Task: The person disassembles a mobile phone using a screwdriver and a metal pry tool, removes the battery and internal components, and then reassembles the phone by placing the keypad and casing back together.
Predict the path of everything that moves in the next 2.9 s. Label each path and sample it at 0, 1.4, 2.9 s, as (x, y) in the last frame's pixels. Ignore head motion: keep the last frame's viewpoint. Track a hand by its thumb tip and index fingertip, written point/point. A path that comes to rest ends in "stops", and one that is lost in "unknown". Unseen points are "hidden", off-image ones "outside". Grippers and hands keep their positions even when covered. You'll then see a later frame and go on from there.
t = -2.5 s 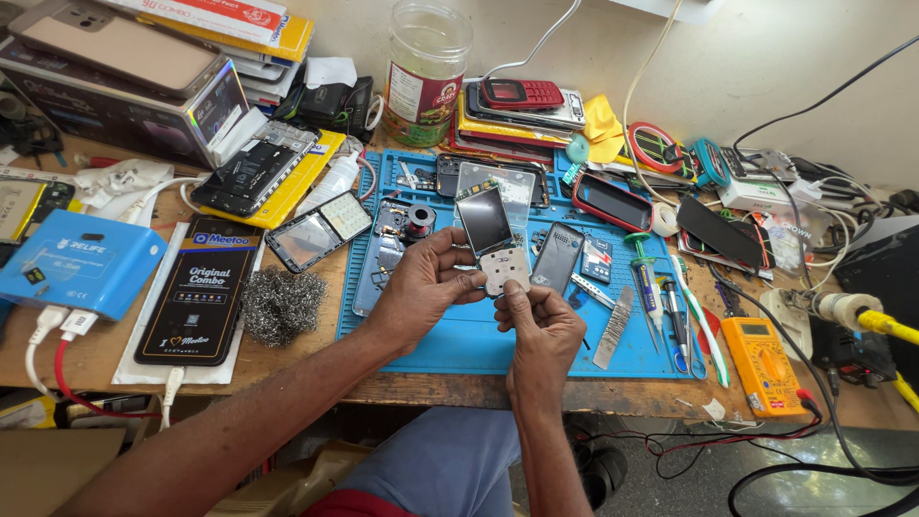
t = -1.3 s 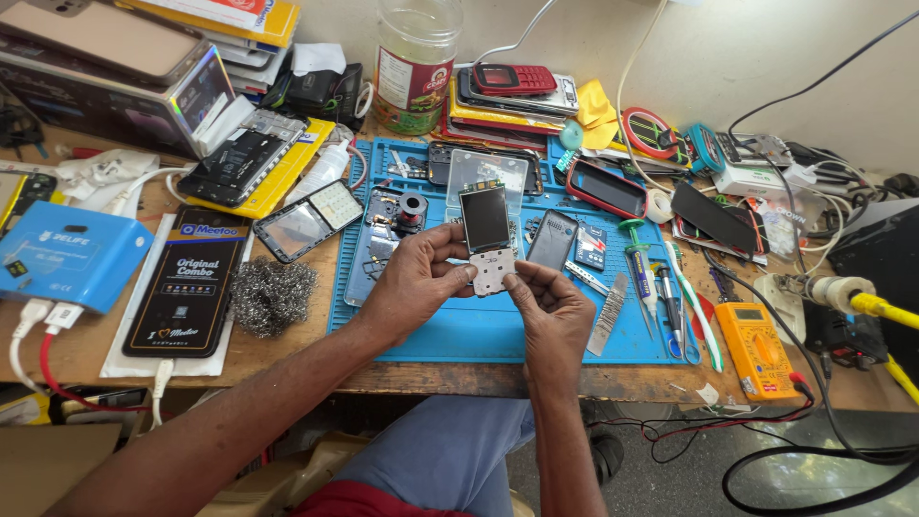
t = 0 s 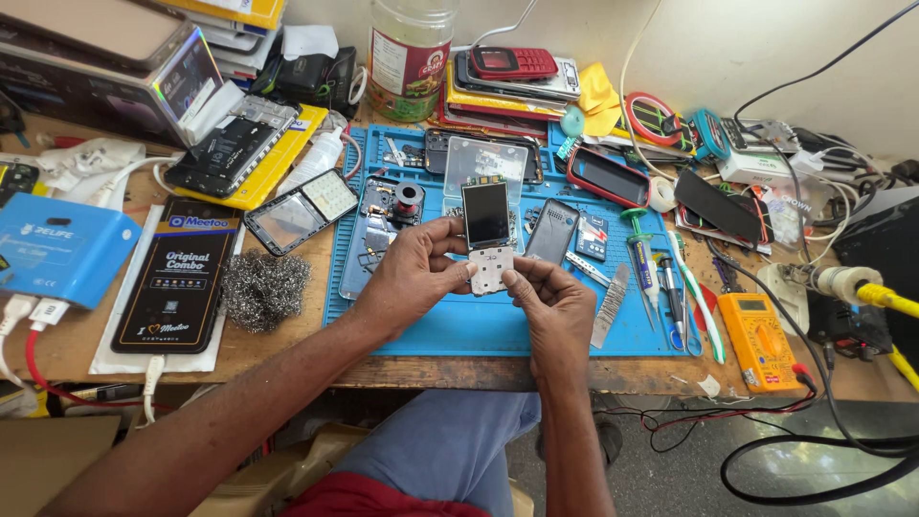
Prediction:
phone circuit board with screen: (488, 233) (373, 249) (387, 300)
pale white keypad dome sheet: (491, 269) (488, 335) (488, 335)
left hand: (477, 267)/(488, 231) (385, 291)/(370, 258) (382, 299)/(370, 263)
right hand: (505, 274)/(512, 259) (422, 446)/(422, 436) (486, 361)/(494, 310)

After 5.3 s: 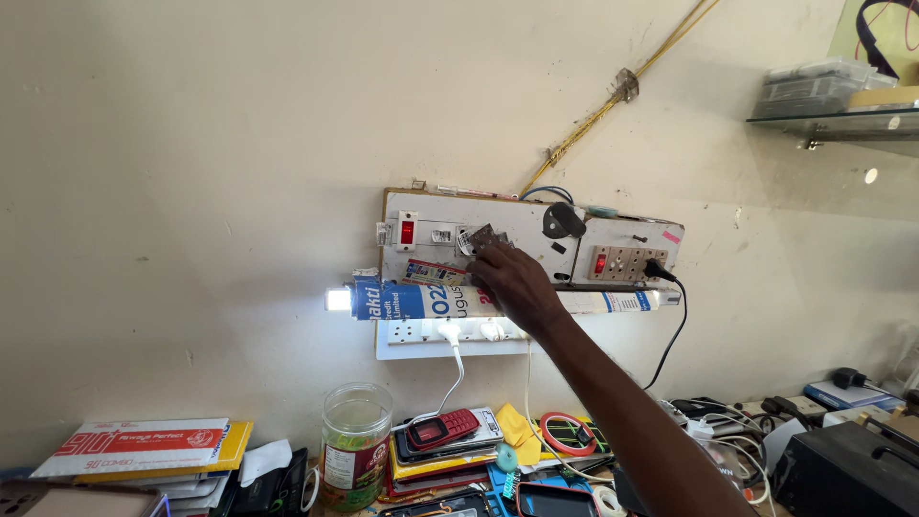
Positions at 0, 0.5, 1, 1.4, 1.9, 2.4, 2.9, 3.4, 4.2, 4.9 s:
beige keypad dome sheet with red marks: hidden (498, 285) (552, 397) (568, 491) outside outside outside outside outside outside
right hand: (480, 283)/(475, 272) (522, 293)/(519, 278) (573, 393)/(571, 384) (585, 483)/(587, 479) outside outside outside outside outside outside

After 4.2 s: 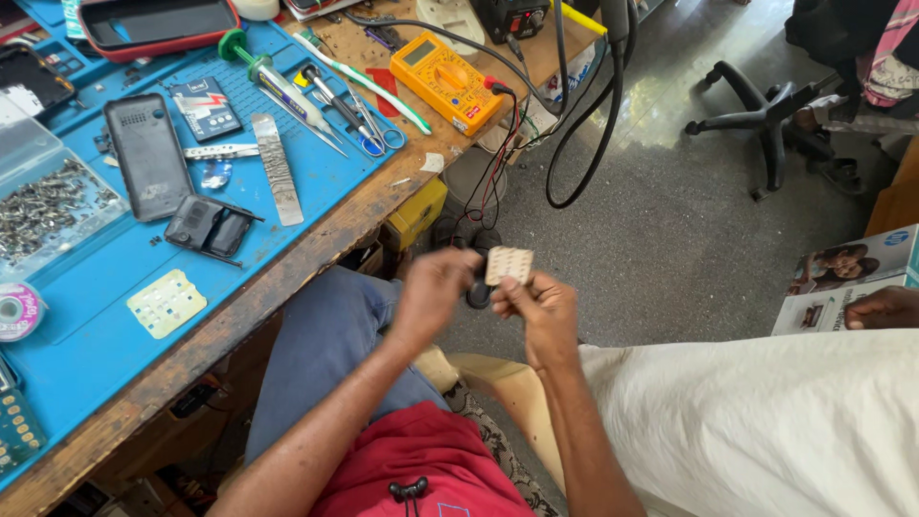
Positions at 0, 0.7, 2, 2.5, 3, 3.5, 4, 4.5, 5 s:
phone circuit board with screen: (9, 402) (9, 402) (9, 402) (9, 402) (9, 402) (9, 402) (9, 402) (9, 402) outside
beige keypad dome sheet with red marks: (508, 267) (477, 268) (474, 284) (463, 298) (468, 278) (471, 301) (454, 294) (475, 294) (292, 325)
left hand: (473, 255)/(468, 276) (452, 287)/(465, 284) (426, 261)/(431, 284) (450, 270)/(441, 281) (458, 289)/(454, 299) (431, 277)/(446, 267) (440, 279)/(447, 301) (276, 435)/(261, 411) (25, 436)/outside
right hand: (509, 280)/(503, 278) (502, 288)/(487, 291) (493, 276)/(486, 274) (490, 272)/(484, 270) (548, 240)/(531, 248) (479, 295)/(479, 275) (495, 291)/(485, 271) (484, 281)/(476, 275) (309, 323)/(306, 307)

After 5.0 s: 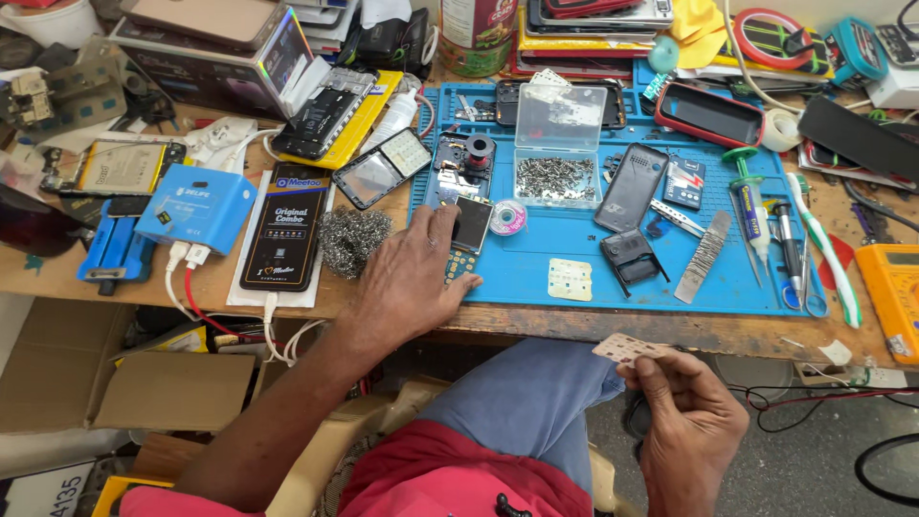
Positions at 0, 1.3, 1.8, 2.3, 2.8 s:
phone circuit board with screen: (467, 241) (521, 237) (524, 240) (524, 237) (537, 236)
beige keypad dome sheet with red marks: (629, 350) (524, 271) stops
left hand: (478, 280)/(448, 205) (500, 266)/(503, 219) (503, 270)/(505, 222) (505, 269)/(503, 220) (512, 268)/(512, 239)
right hand: (643, 361)/(651, 349) (542, 273)/(547, 258) (538, 273)/(545, 258) (542, 269)/(553, 249) (547, 263)/(547, 255)

